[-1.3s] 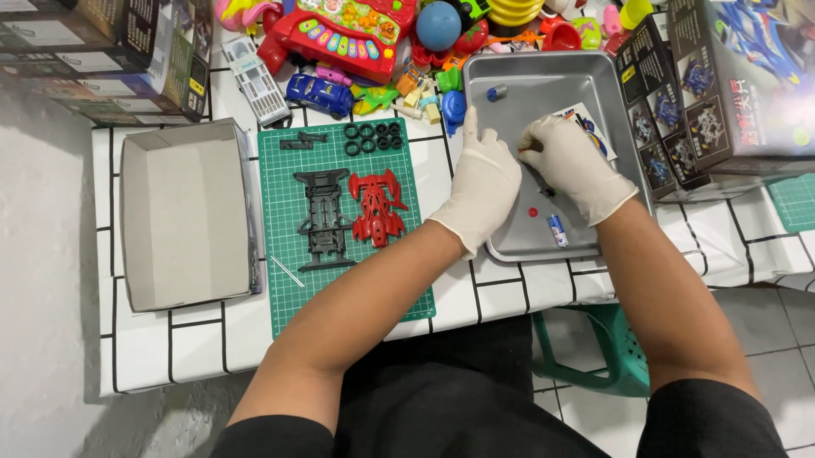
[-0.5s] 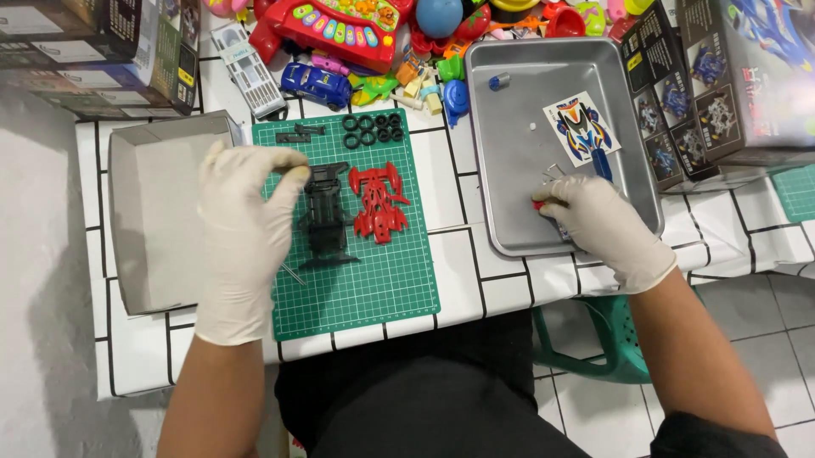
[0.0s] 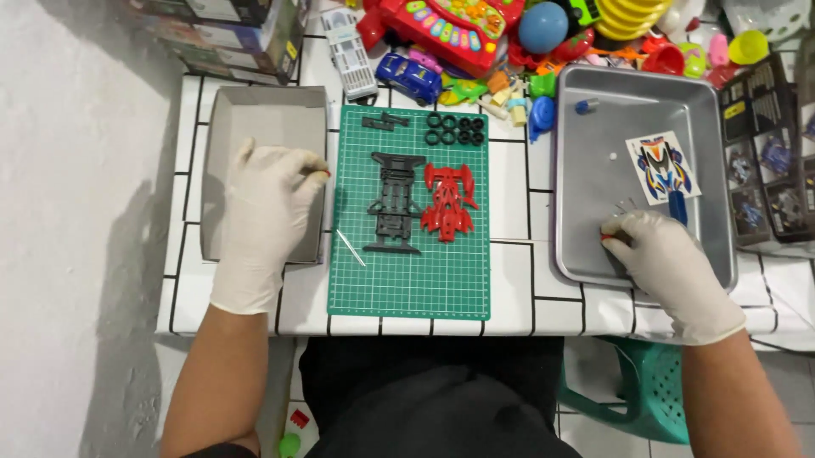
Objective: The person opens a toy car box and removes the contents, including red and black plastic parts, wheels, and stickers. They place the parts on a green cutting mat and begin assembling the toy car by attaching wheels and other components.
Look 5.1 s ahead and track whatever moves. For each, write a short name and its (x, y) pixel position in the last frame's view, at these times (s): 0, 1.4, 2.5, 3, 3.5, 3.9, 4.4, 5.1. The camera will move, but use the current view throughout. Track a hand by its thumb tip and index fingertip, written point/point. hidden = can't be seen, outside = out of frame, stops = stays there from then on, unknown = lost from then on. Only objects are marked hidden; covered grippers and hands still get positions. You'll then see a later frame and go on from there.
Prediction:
small red rollers: (606, 237) (353, 175) stops
left hand: (328, 174)/(323, 173) (232, 193)/(220, 174) (186, 227)/(176, 214) (191, 227)/(183, 214) stops
right hand: (610, 241)/(606, 233) (364, 181)/(365, 172) (348, 166)/(351, 160) (347, 162)/(352, 157) (355, 158)/(360, 152) (357, 161)/(353, 156) (362, 169)/(355, 161) (370, 168)/(364, 164)

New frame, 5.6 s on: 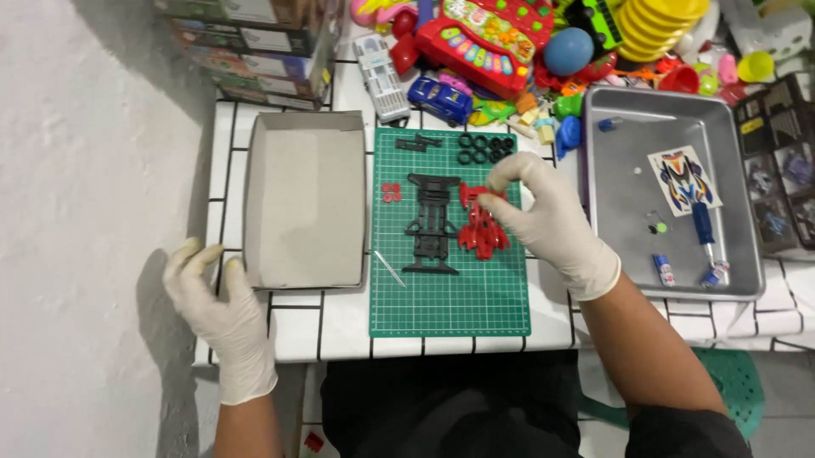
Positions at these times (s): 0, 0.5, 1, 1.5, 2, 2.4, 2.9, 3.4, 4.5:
small metal contact pieces: (652, 218) (652, 218) (652, 218) (648, 226) (638, 223) (637, 223) (645, 221) (646, 223) (631, 217)
left hand: (237, 257)/(221, 253) (224, 296)/(227, 286) (343, 278)/(337, 260) (399, 259)/(405, 248) (433, 258)/(436, 245) (431, 255)/(437, 244) (427, 253)/(433, 244) (425, 252)/(431, 243) (415, 254)/(422, 244)
right hand: (474, 201)/(490, 189) (712, 231)/(722, 238) (691, 228)/(675, 213) (656, 223)/(646, 215) (658, 225)/(643, 213) (658, 220)/(655, 227) (679, 210)/(671, 214) (662, 225)/(645, 217) (654, 219)/(641, 218)

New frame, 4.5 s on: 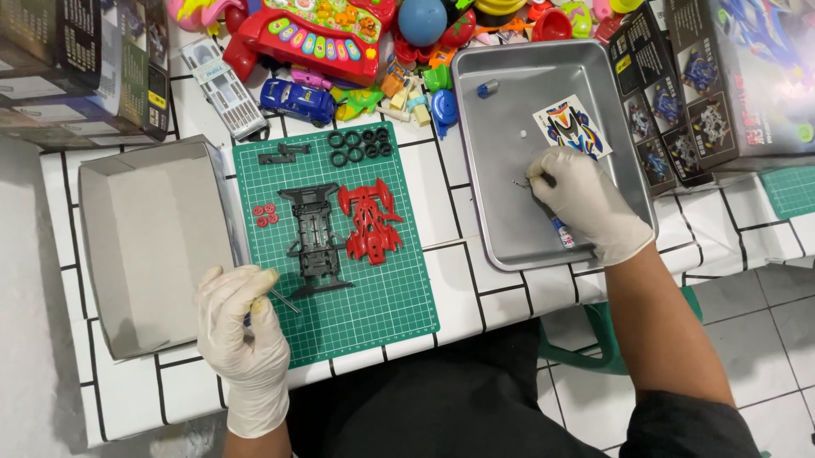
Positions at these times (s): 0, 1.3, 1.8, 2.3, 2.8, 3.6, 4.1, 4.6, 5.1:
small metal contact pieces: (523, 183) (348, 303) (348, 300) stops
left hand: (259, 293)/(269, 279) (303, 297)/(287, 275) (295, 294)/(287, 281) (295, 291)/(292, 281) (306, 296)/(301, 289) (332, 305)/(328, 290) (324, 301)/(317, 282) (329, 314)/(292, 279) (311, 320)/(272, 279)
right hand: (544, 181)/(533, 182) (360, 299)/(348, 299) (359, 295)/(351, 299) (356, 294)/(348, 299) (363, 300)/(353, 292) (361, 305)/(359, 303) (361, 301)/(355, 295) (387, 311)/(375, 307) (573, 197)/(559, 183)

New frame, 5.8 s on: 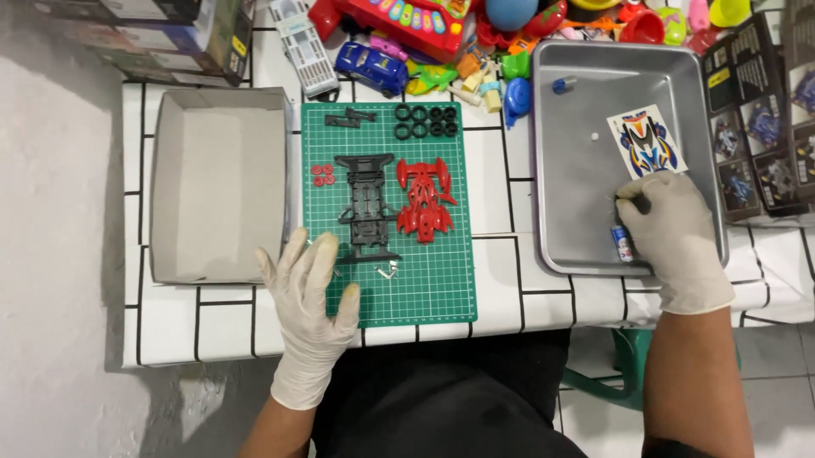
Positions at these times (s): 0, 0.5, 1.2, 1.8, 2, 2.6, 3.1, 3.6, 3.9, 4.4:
tiny black plastic piece: (618, 197) (564, 153) (354, 123) (360, 131) stops
tiny silver screws: hidden hidden hidden hidden hidden (616, 207) (610, 211) (614, 153) (603, 143) (594, 153)
left hand: (351, 282)/(334, 245) (341, 286)/(323, 248) (338, 284)/(318, 241) (348, 275)/(348, 251) stops
right hand: (625, 202)/(622, 201) (563, 157)/(574, 132) (367, 132)/(355, 123) (643, 152)/(627, 142) (634, 198)/(623, 196) (628, 209)/(624, 215) (620, 213)/(619, 221) (625, 157)/(621, 159) (611, 150)/(601, 143) (603, 157)/(593, 156)

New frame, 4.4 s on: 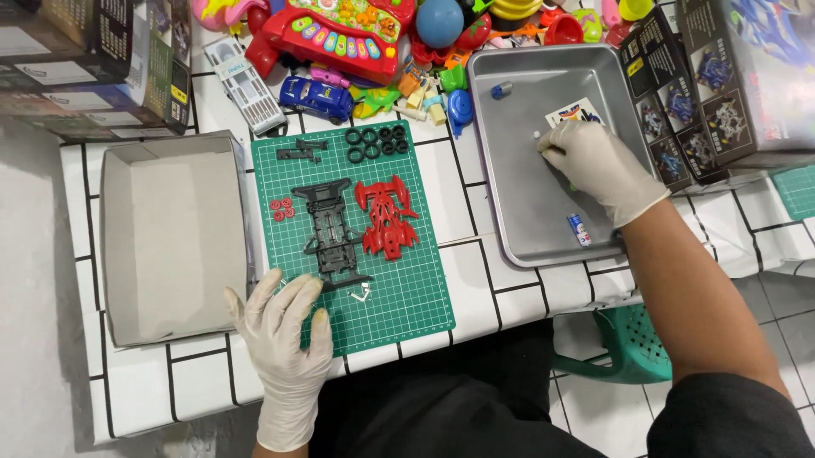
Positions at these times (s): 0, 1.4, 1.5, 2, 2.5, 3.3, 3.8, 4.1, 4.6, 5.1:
tiny silver screws: (540, 148) (283, 225) (282, 225) (281, 224) hidden hidden (579, 185) (540, 169) (284, 238) (284, 232)
left hand: (316, 305)/(319, 285) (269, 314)/(229, 291) (268, 314)/(229, 291) (270, 313)/(233, 292) (274, 317)/(241, 296) (258, 322)/(242, 288) (252, 327)/(238, 295) (261, 331)/(238, 294) (264, 339)/(229, 297) (263, 338)/(233, 300)
right hand: (549, 150)/(541, 151) (295, 228)/(296, 224) (295, 229)/(296, 225) (293, 228)/(289, 223) (328, 208)/(316, 197) (598, 187)/(573, 176) (589, 185)/(580, 187) (549, 172)/(541, 167) (286, 239)/(286, 235) (297, 209)/(292, 211)

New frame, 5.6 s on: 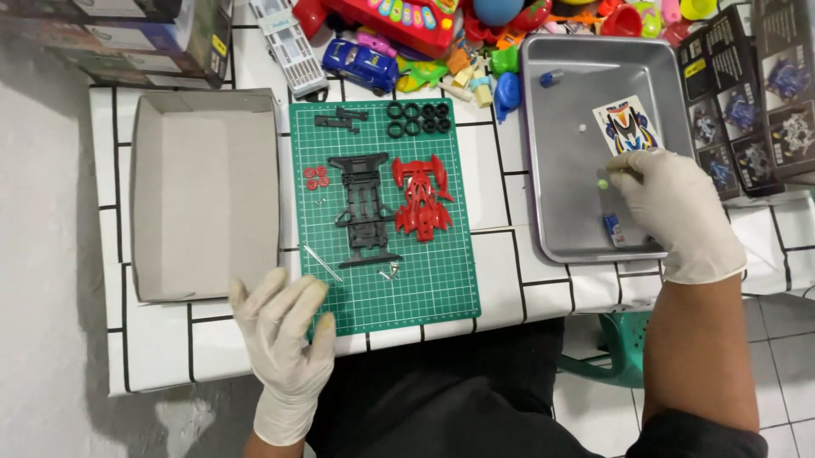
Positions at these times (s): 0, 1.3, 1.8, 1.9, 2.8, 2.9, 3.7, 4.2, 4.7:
small green gear: (602, 184) (454, 247) (408, 265) stops
tiny white gear: (582, 127) hidden (406, 267) stops
left hand: (329, 310)/(320, 288) (367, 270)/(362, 247) (363, 274)/(364, 250) (362, 274)/(363, 250) (364, 272)/(364, 248) (364, 272)/(364, 249) (363, 271)/(364, 250) (364, 271)/(365, 248) (358, 271)/(364, 259)
right hand: (619, 177)/(609, 174) (460, 251)/(451, 245) (409, 272)/(405, 256) (410, 271)/(406, 257) (419, 265)/(413, 262) (418, 267)/(412, 264) (418, 265)/(411, 254) (418, 270)/(414, 260) (561, 86)/(548, 66)

